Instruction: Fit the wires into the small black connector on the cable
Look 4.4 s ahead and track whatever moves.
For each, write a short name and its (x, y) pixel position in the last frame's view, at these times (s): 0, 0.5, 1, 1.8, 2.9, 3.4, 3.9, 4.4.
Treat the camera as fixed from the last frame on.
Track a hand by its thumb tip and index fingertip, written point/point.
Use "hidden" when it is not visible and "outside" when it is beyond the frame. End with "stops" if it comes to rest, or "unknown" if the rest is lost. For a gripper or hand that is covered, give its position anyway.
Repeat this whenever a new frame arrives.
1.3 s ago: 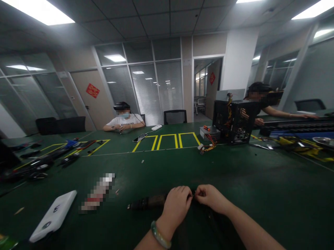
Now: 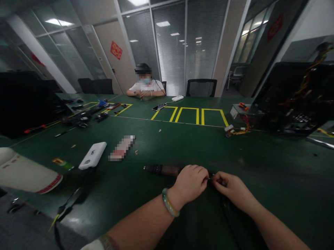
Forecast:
black cable with connector: (228, 217) (229, 217) (228, 214) (227, 212) (225, 206) stops

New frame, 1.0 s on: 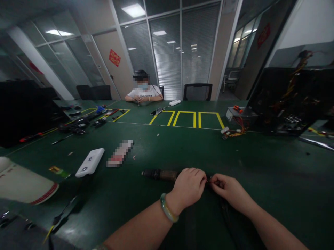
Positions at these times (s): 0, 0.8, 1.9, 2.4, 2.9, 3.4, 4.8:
black cable with connector: (226, 217) (225, 214) (223, 208) stops

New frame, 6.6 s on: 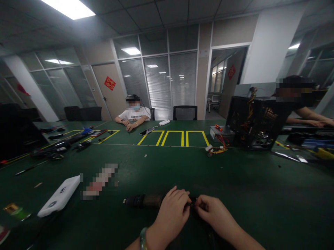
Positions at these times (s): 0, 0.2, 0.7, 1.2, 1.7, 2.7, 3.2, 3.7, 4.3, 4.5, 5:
black cable with connector: (211, 235) (211, 237) (210, 235) (212, 237) (211, 236) (211, 236) (211, 234) (195, 203) (211, 234) stops

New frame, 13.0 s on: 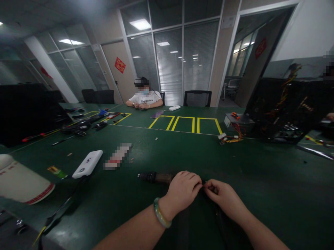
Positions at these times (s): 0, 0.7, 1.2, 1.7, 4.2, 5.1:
black electric screwdriver: (168, 178) (168, 179) (168, 179) (168, 179) outside outside
black cable with connector: (220, 219) (220, 219) (220, 219) (221, 223) outside hidden
right hand: (206, 189)/(204, 192) (206, 189)/(205, 192) (206, 189)/(204, 192) (206, 190)/(204, 191) outside outside

